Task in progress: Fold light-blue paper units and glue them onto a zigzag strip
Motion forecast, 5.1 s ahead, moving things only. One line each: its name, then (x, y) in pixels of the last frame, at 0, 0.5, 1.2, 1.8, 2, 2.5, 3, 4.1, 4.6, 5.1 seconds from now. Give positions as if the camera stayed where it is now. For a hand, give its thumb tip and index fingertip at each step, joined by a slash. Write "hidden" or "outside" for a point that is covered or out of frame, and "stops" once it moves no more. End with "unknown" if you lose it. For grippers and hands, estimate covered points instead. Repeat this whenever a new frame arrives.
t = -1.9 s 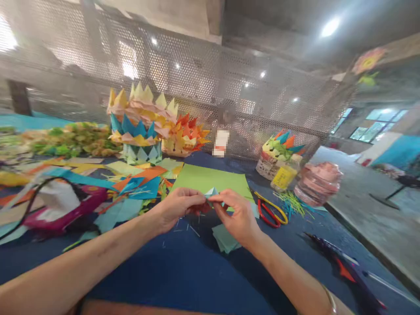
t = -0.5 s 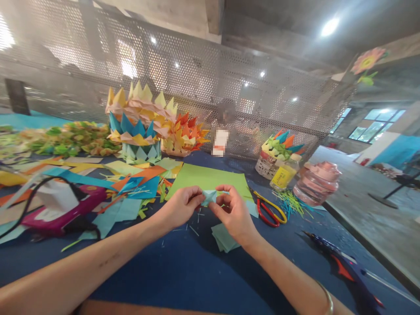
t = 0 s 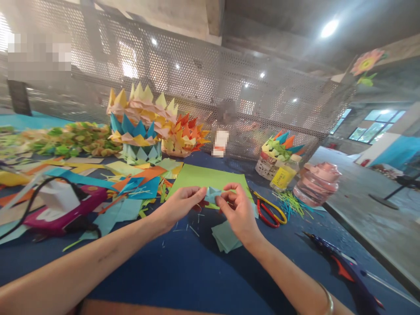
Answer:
left hand: (211, 189)/(209, 203) (213, 201)/(207, 206) (213, 200)/(208, 207) (212, 204)/(208, 208) (212, 204)/(207, 209) (214, 200)/(208, 207) (210, 206)/(206, 213) (212, 193)/(206, 200) (216, 203)/(208, 210) (215, 200)/(209, 206)
right hand: (216, 196)/(223, 191) (212, 201)/(211, 197) (213, 203)/(210, 199) (213, 204)/(208, 202) (214, 204)/(208, 204) (213, 203)/(214, 196) (209, 205)/(216, 192) (215, 207)/(211, 200) (215, 201)/(214, 203) (215, 201)/(212, 195)

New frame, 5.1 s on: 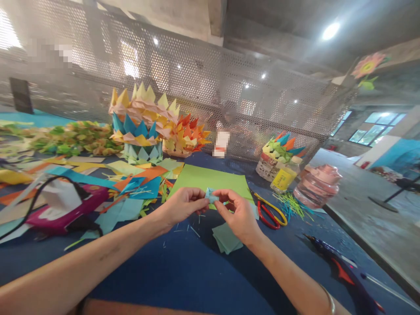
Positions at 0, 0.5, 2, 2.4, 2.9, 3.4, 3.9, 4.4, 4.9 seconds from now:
right hand: (215, 201)/(213, 195) (216, 202)/(212, 202) (210, 204)/(221, 199) (219, 200)/(211, 199) (214, 201)/(212, 202) (216, 202)/(212, 197) (216, 200)/(217, 201) (214, 203)/(211, 197) (213, 205)/(212, 206)

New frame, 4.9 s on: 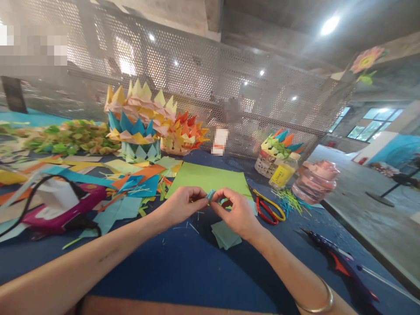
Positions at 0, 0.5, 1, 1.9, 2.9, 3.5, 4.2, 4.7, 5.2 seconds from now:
left hand: (210, 202)/(208, 206) (214, 205)/(207, 210) (211, 202)/(209, 208) (213, 199)/(208, 207) (213, 196)/(206, 203) (212, 194)/(211, 192) (211, 196)/(206, 201) (214, 202)/(215, 199) (212, 198)/(207, 198)
right hand: (212, 203)/(212, 203) (212, 201)/(211, 201) (214, 204)/(209, 205) (214, 203)/(208, 202) (216, 193)/(216, 187) (214, 195)/(213, 200) (212, 195)/(210, 200) (211, 198)/(209, 205) (208, 200)/(210, 202)

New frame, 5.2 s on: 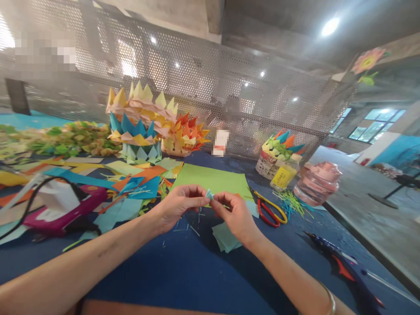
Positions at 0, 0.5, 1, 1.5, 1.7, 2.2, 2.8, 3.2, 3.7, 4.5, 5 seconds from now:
left hand: (213, 200)/(208, 199) (212, 194)/(207, 203) (213, 195)/(207, 204) (207, 200)/(201, 207) (206, 210)/(206, 218) (211, 200)/(207, 205) (208, 198)/(206, 198) (207, 199)/(207, 198) (207, 201)/(209, 199) (208, 202)/(209, 201) (209, 206)/(207, 210)
right hand: (209, 201)/(211, 203) (207, 207)/(210, 210) (207, 206)/(211, 214) (207, 205)/(210, 208) (206, 206)/(209, 208) (210, 203)/(213, 202) (213, 200)/(213, 199) (213, 203)/(213, 202) (213, 202)/(212, 202) (208, 203)/(210, 205) (210, 207)/(213, 211)

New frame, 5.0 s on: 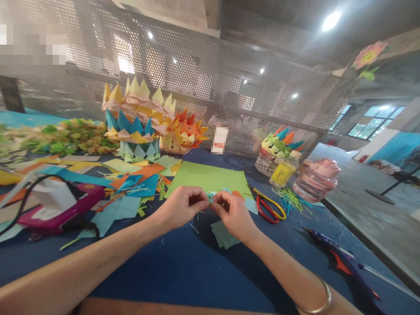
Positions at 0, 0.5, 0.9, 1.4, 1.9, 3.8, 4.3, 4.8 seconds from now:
light-blue folded paper unit: (210, 199) (207, 197) (208, 196) (205, 195) (199, 194) (207, 206) (206, 206) (211, 205)
dark blue hot glue gun: (343, 259) (343, 259) (343, 259) (343, 259) (343, 259) (360, 281) (316, 254) (306, 220)
small light-blue paper triangle: hidden hidden hidden (237, 181) (231, 192) stops
left hand: (208, 203)/(206, 208) (206, 201)/(202, 205) (208, 200)/(197, 206) (203, 195)/(201, 199) (198, 196)/(201, 192) (210, 211)/(210, 201) (209, 208)/(203, 204) (210, 207)/(203, 206)
right hand: (209, 204)/(212, 208) (208, 203)/(210, 204) (210, 201)/(212, 205) (241, 183)/(240, 185) (236, 194)/(233, 196) (367, 287)/(358, 283) (335, 288)/(324, 274) (297, 224)/(288, 220)

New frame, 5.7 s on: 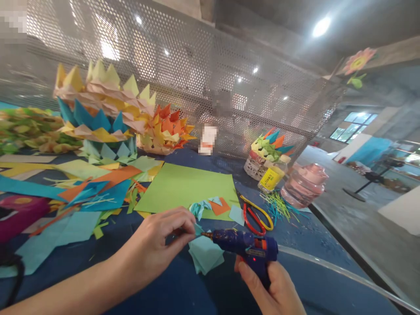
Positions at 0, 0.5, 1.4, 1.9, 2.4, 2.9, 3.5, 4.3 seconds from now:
light-blue folded paper unit: (198, 230) (199, 233) (198, 227) (190, 213) (185, 203) (170, 183) (179, 199) (184, 211)
dark blue hot glue gun: (253, 249) (254, 249) (257, 249) (333, 261) (326, 267) (315, 277) stops
left hand: (194, 231)/(192, 241) (192, 233)/(195, 244) (191, 227)/(190, 237) (186, 214)/(183, 216) (181, 206)/(180, 209) (169, 186)/(168, 188) (176, 200)/(176, 202) (180, 210)/(179, 212)

